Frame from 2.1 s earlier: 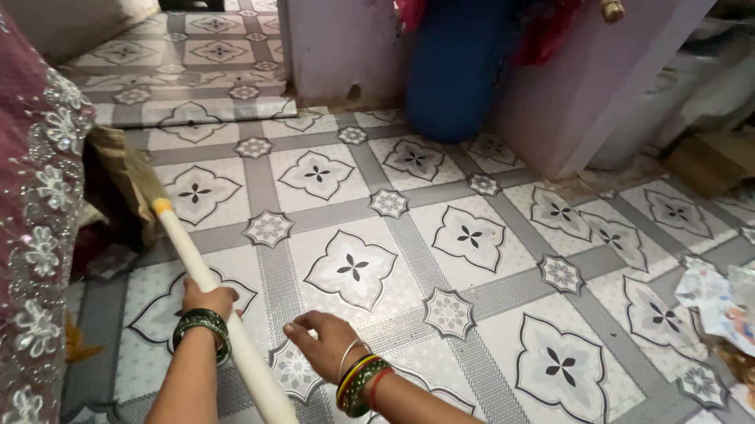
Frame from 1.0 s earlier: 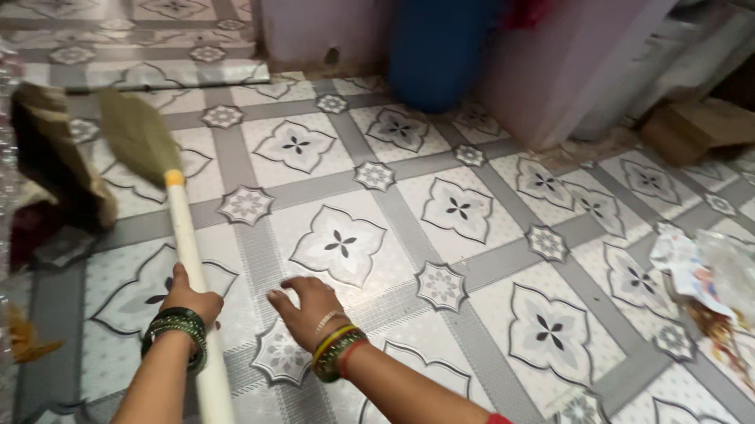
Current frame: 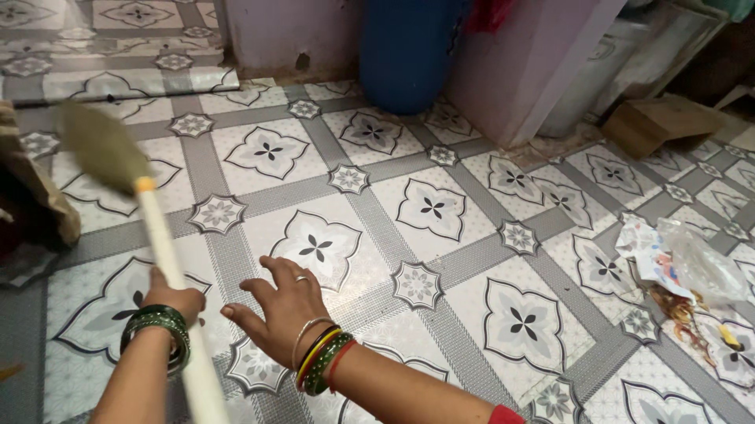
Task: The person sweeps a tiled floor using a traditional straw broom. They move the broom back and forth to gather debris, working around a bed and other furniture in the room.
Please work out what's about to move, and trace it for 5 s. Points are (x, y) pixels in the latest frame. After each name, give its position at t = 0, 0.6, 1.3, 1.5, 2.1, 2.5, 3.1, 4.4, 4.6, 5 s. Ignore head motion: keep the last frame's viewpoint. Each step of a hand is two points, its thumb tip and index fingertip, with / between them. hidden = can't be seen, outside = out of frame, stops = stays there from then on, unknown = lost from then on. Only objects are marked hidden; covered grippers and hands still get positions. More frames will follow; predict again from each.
straw broom with white handle: (153, 218) (159, 203) (230, 197) (231, 206) (271, 186) (305, 172) (309, 164) (344, 139) (373, 162) (377, 171)
left hand: (196, 306)/(151, 271) (206, 286)/(164, 251) (245, 278)/(212, 239) (241, 273)/(223, 264) (261, 266)/(263, 259) (251, 249)/(242, 239) (215, 246)/(203, 240) (218, 273)/(212, 255) (212, 276)/(208, 259) (216, 277)/(208, 261)
right hand: (228, 314)/(247, 284) (200, 332)/(218, 310) (192, 350)/(230, 298) (221, 318)/(240, 296) (253, 280)/(253, 271) (261, 249)/(269, 249) (272, 226)/(276, 234) (309, 194)/(308, 201) (319, 216)/(320, 221) (326, 230)/(329, 235)

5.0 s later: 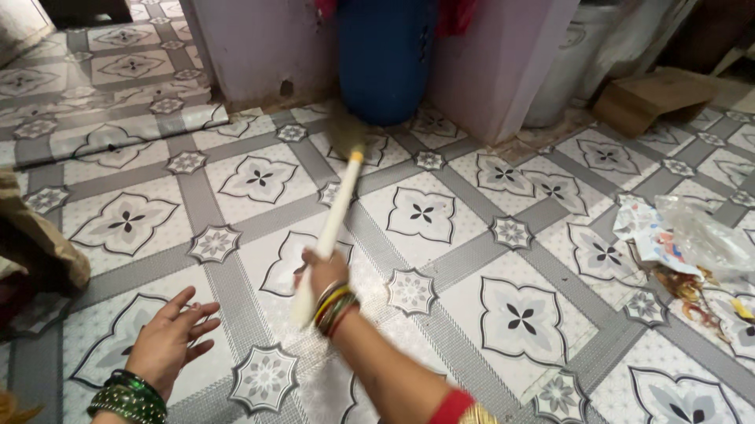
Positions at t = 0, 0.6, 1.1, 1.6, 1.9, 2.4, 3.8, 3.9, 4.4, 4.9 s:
straw broom with white handle: (348, 183) (323, 198) (315, 196) (305, 213) (314, 217) (385, 213) (326, 207) (350, 206) (338, 188) (330, 191)
left hand: (196, 306)/(191, 291) (225, 309)/(223, 293) (239, 295)/(250, 300) (286, 306)/(287, 314) (315, 320)/(299, 288) (339, 362)/(327, 305) (336, 301)/(304, 261) (350, 304)/(323, 257) (312, 341)/(289, 287) (336, 287)/(308, 251)
right hand: (303, 247)/(308, 251) (306, 274)/(313, 280) (292, 260)/(286, 271) (285, 319)/(275, 310) (330, 279)/(328, 276) (376, 246)/(380, 237) (374, 246)/(378, 224) (373, 249)/(376, 225) (392, 250)/(391, 222) (372, 311)/(383, 308)

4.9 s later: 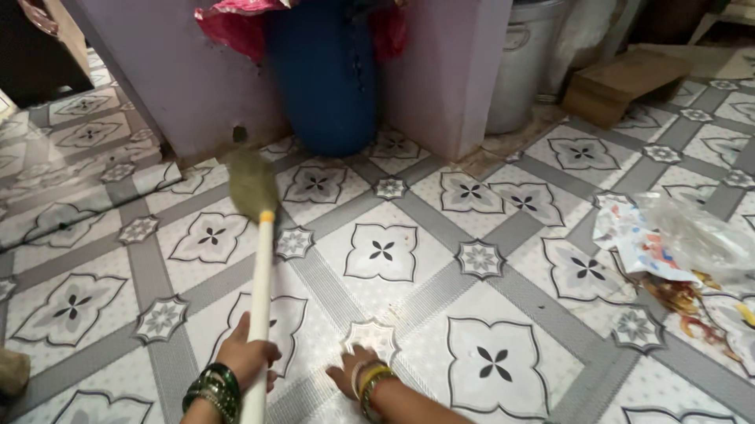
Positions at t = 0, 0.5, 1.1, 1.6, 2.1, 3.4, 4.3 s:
straw broom with white handle: (264, 247) (243, 243) (250, 225) (283, 195) (314, 179) (250, 175) (296, 236)
left hand: (273, 357)/(248, 315) (263, 333)/(246, 314) (270, 285)/(256, 277) (280, 240)/(276, 248) (306, 227)/(301, 234) (242, 252)/(246, 242) (272, 335)/(273, 331)
right hand: (327, 371)/(345, 363) (327, 375)/(357, 364) (307, 275)/(316, 261) (301, 232)/(273, 254) (332, 200)/(306, 210) (221, 270)/(223, 267) (259, 323)/(263, 320)

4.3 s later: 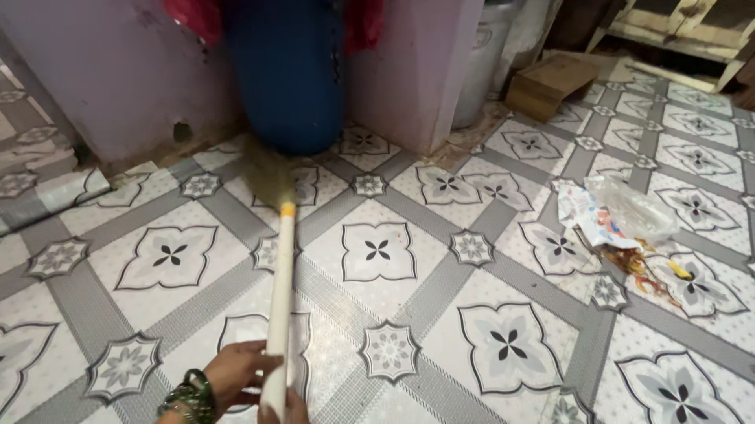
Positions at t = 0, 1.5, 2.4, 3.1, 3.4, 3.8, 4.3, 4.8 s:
straw broom with white handle: (285, 241) (333, 259) (327, 236) (349, 215) (388, 191) (412, 188) (441, 168) (480, 161)
left hand: (277, 357)/(271, 351) (369, 399)/(323, 339) (268, 418)/(224, 376) (347, 367)/(312, 313) (394, 350)/(358, 300) (444, 292)/(412, 270) (463, 217)/(454, 224) (479, 273)/(446, 239)
right hand: (261, 347)/(261, 341) (330, 330)/(328, 327) (272, 389)/(297, 352) (329, 290)/(326, 292) (371, 278)/(379, 262) (403, 241)/(403, 242) (440, 198)/(435, 202) (449, 208)/(449, 197)

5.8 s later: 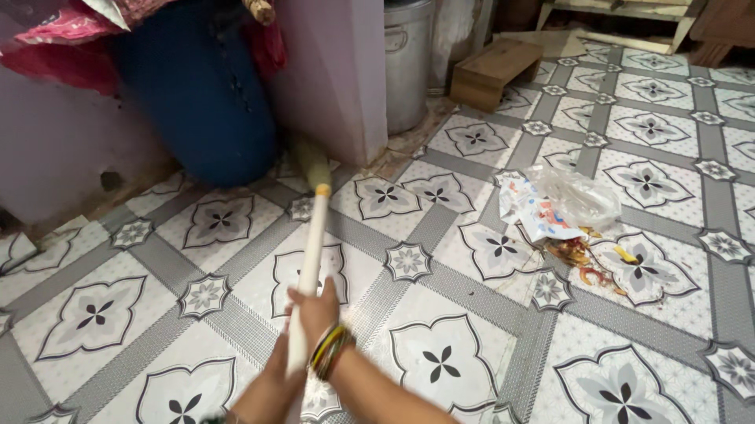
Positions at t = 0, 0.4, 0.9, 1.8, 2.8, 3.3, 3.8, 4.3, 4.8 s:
straw broom with white handle: (317, 221) (268, 247) (277, 274) (298, 283) (301, 254) (297, 234) (304, 184) (324, 169) (342, 195)
left hand: (305, 350)/(293, 318) (258, 363)/(244, 377) (251, 423)/outside outside (281, 386)/(243, 378) (316, 371)/(283, 341) (300, 298)/(299, 258) (326, 295)/(314, 258) (348, 288)/(331, 248)
right hand: (290, 293)/(324, 276) (227, 381)/(242, 376) (217, 409)/(229, 417) (232, 413)/(251, 421) (259, 376)/(270, 382) (280, 329)/(297, 333) (309, 245)/(312, 221) (335, 220)/(344, 205) (349, 244)/(355, 231)

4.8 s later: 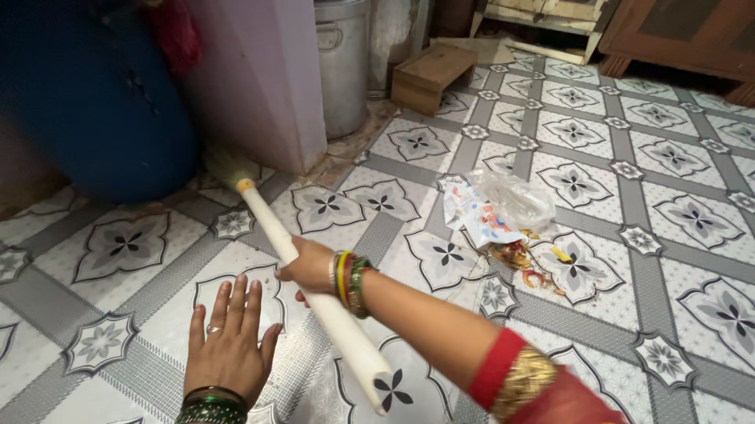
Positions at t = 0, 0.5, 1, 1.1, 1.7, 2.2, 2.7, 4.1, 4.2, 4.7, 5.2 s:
straw broom with white handle: (265, 218) (250, 205) (241, 192) (235, 181) (246, 220) (244, 236) (260, 230) (174, 306) (189, 302) (80, 341) (109, 365)
left hand: (276, 328)/(255, 281) (270, 334)/(246, 286) (265, 345)/(250, 292) (262, 351)/(248, 297) (221, 382)/(211, 325) (211, 386)/(197, 328) (211, 354)/(182, 301) (186, 395)/(160, 374) (195, 395)/(172, 372) (150, 376)/(144, 374) (198, 412)/(187, 409)
right hand: (275, 276)/(284, 258) (245, 247)/(259, 233) (259, 245)/(262, 231) (241, 222)/(250, 211) (266, 261)/(269, 257) (251, 282)/(260, 276) (260, 278)/(271, 269) (207, 376)/(228, 330) (221, 361)/(246, 328) outside (221, 392)/outside

